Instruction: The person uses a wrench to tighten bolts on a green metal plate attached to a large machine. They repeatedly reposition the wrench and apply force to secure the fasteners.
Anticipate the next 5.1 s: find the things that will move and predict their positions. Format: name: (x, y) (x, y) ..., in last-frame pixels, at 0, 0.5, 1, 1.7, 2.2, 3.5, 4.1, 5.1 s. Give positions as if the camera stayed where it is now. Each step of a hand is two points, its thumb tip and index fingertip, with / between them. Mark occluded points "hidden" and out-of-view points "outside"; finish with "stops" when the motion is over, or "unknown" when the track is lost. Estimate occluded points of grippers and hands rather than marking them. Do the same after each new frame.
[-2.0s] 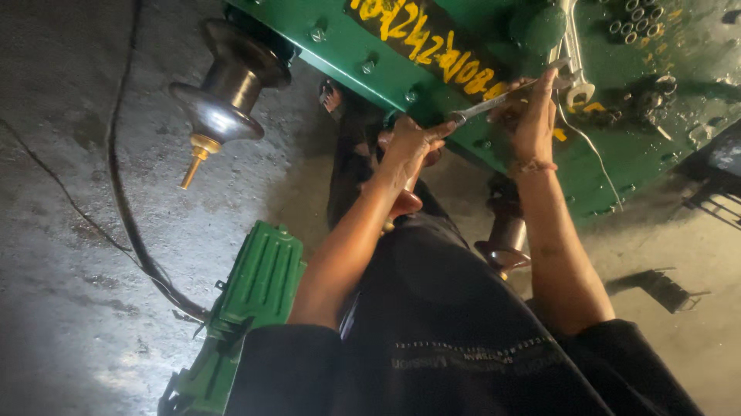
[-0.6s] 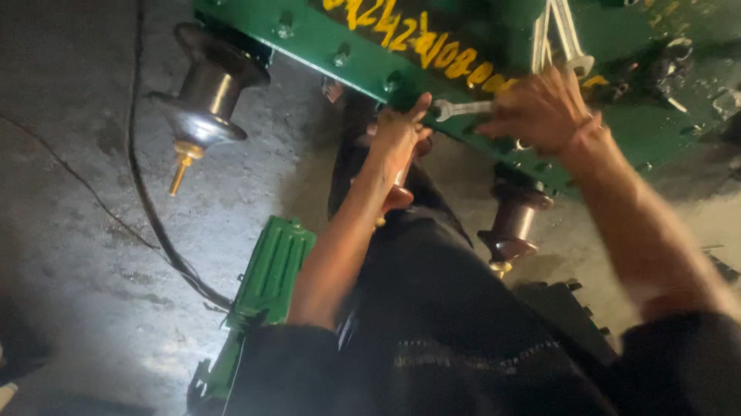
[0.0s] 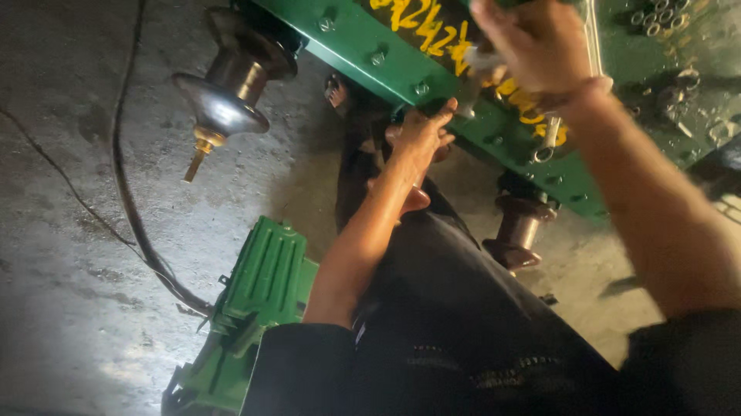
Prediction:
short open-ended wrench: (476, 79) (437, 140) (478, 152) (502, 77) (598, 114) (482, 196) (475, 186) (480, 188)
long ring spanner: (557, 119) (557, 119) (557, 119) (557, 119) (573, 83) (464, 177) (467, 175) (474, 176)
left hand: (460, 98)/(453, 93) (440, 104)/(446, 99) (448, 104)/(438, 102) (449, 97)/(443, 103) (437, 97)/(434, 110) (423, 86)/(442, 87) (432, 77)/(431, 87) (436, 88)/(429, 84)
right hand: (473, 7)/(475, 33) (391, 162)/(402, 139) (497, 172)/(498, 182) (483, 55)/(486, 72) (535, 112)/(562, 104) (447, 203)/(457, 198) (459, 200)/(460, 191) (456, 179)/(465, 170)

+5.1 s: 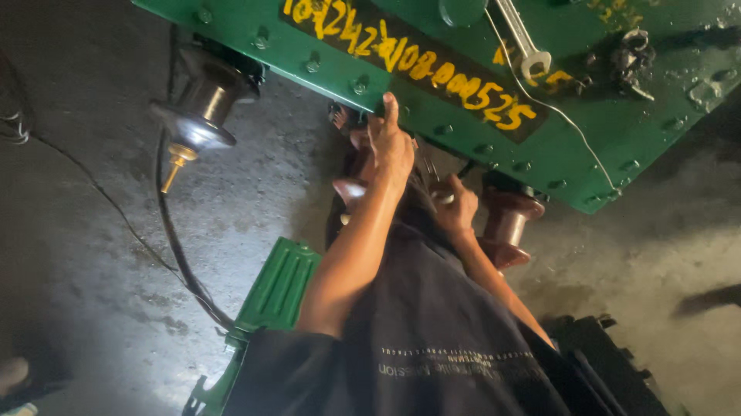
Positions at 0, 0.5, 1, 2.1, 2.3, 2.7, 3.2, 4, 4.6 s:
short open-ended wrench: (454, 185) (453, 186) (449, 134) (385, 79) (385, 138) (473, 127) (445, 144) (463, 121) (389, 144)
long ring spanner: (430, 169) (429, 162) (428, 159) hidden hidden (450, 156) stops
left hand: (386, 89)/(388, 89) (377, 89)/(385, 87) (404, 100)/(402, 107) (383, 90)/(393, 83) (384, 102)/(405, 94) (415, 104)/(410, 88) (417, 101)/(408, 105) (408, 96)/(407, 95) (391, 86)/(412, 85)
right hand: (430, 178)/(436, 167) (433, 176)/(445, 176) (543, 132)/(505, 135) (367, 42)/(369, 48) (340, 164)/(356, 163) (486, 159)/(489, 159) (433, 184)/(447, 173) (493, 137)/(503, 127) (369, 150)/(374, 154)

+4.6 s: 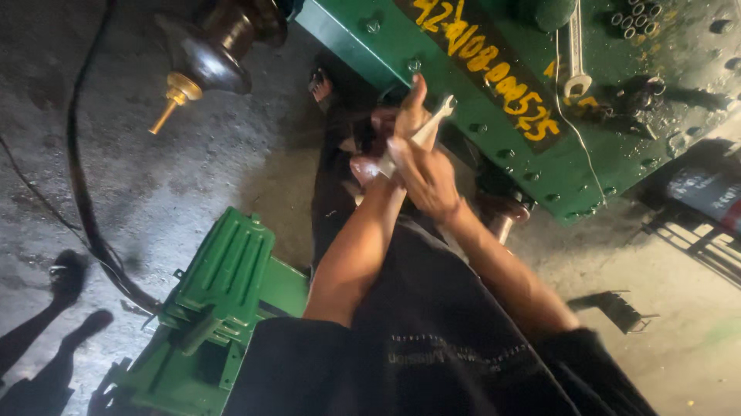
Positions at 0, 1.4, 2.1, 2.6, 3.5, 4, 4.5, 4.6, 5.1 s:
short open-ended wrench: (424, 132) (434, 138) (442, 136) (468, 85) (443, 153) (436, 161) (448, 182) (451, 184) (489, 205)
long ring spanner: (463, 150) (473, 151) (465, 149) (468, 152) (459, 152) (456, 155) (453, 157) (454, 158) (506, 214)
left hand: (425, 72)/(442, 77) (443, 86)/(439, 81) (455, 87)/(450, 78) (440, 85)/(435, 88) (430, 78)/(420, 86) (413, 63)/(420, 76) (409, 67)/(416, 71) (408, 71)/(414, 74) (410, 65)/(422, 59)
right hand: (405, 134)/(403, 138) (431, 153)/(416, 167) (435, 152)/(420, 163) (491, 82)/(514, 82) (434, 156)/(435, 157) (434, 160)/(442, 152) (443, 191)/(453, 192) (447, 190)/(458, 191) (490, 220)/(498, 214)

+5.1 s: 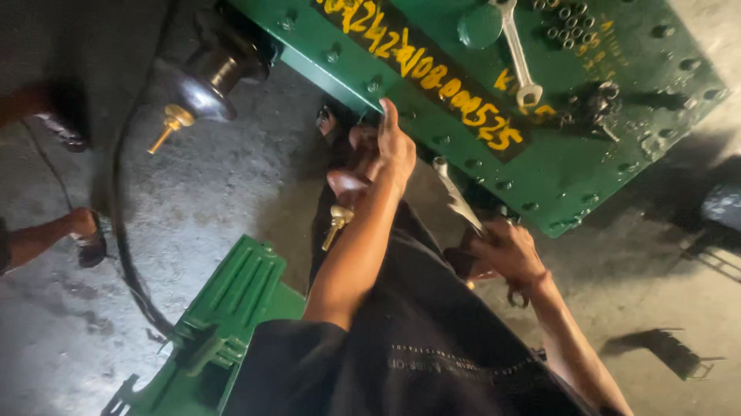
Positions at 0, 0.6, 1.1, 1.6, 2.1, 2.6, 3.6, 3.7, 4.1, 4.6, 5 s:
short open-ended wrench: (474, 222) (516, 93) (452, 135) (436, 128) (444, 144) (460, 158) (478, 173) (476, 187) (476, 192) (484, 191) (505, 166)
long ring spanner: (477, 225) (509, 38) (495, 77) stops
left hand: (378, 92)/(396, 88) (396, 111)/(419, 93) (392, 107)/(419, 90) (381, 105)/(409, 96) (384, 98)/(397, 87) (384, 91)/(400, 88) (388, 59)/(388, 59) (389, 59)/(395, 56) (382, 58)/(382, 56) (386, 57)/(384, 57) (393, 56)/(400, 66)
right hand: (474, 237)/(484, 231) (510, 105)/(521, 116) (451, 146)/(457, 148) (441, 135)/(448, 142) (450, 150)/(457, 164) (463, 167)/(465, 185) (465, 150)/(463, 162) (466, 153)/(464, 166) (462, 169)/(460, 182) (466, 179)/(467, 193) (476, 170)/(480, 186)

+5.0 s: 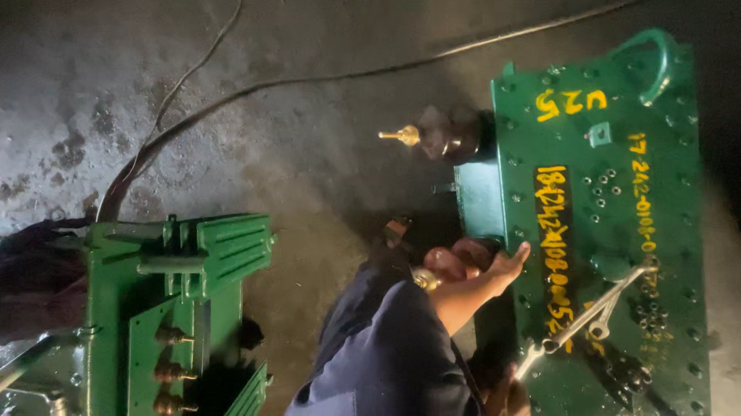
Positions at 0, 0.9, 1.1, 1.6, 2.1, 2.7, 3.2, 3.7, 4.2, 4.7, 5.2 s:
short open-ended wrench: (524, 366) (519, 350) (527, 324) (517, 271) (514, 271) (512, 275) (497, 348) (484, 357) (435, 295) (438, 313) (466, 327)
long ring spanner: (596, 307) (596, 307) (596, 307) (596, 307) (596, 307) (596, 307) (596, 307) (596, 307) (584, 349) (594, 329) outside
left hand: (534, 238)/(521, 244) (520, 237)/(508, 242) (523, 243)/(511, 249) (525, 254)/(513, 272) (517, 265)/(520, 254) (523, 263)/(510, 273) (492, 243)/(487, 241) (552, 248)/(573, 238) (467, 292)/(468, 286) (475, 310)/(478, 303) (495, 310)/(500, 306)
right hand: (503, 349)/(492, 363) (494, 341)/(492, 350) (518, 314)/(508, 338) (514, 268)/(515, 284) (505, 271)/(527, 284) (503, 278)/(525, 290) (484, 346)/(481, 364) (475, 355)/(465, 371) (538, 344)/(548, 360) (566, 318)/(582, 323) (492, 414)/(464, 402)

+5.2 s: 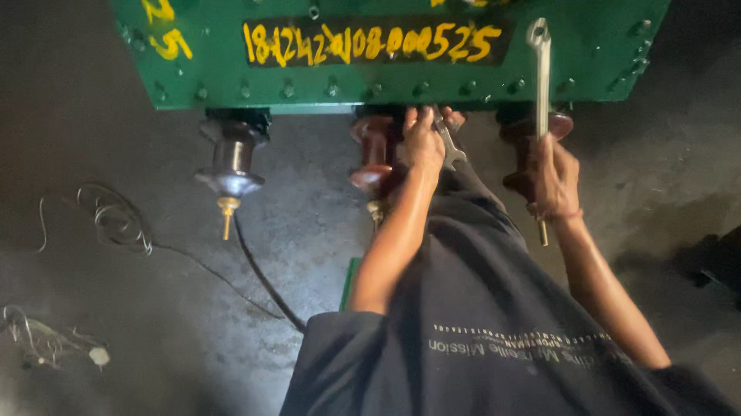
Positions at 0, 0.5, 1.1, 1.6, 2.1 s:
short open-ended wrench: (445, 135) (440, 159) (440, 143) hidden hidden
long ring spanner: (542, 116) (508, 134) (497, 144) (466, 139) (465, 129)
left hand: (430, 95)/(428, 86) (445, 113)/(445, 112) (433, 96)/(429, 89) (440, 91)/(432, 78) (413, 76)/(434, 90)
right hand: (544, 135)/(527, 157) (520, 164)/(510, 181) (518, 171)/(512, 186) (493, 162)/(496, 182) (493, 147)/(506, 157)

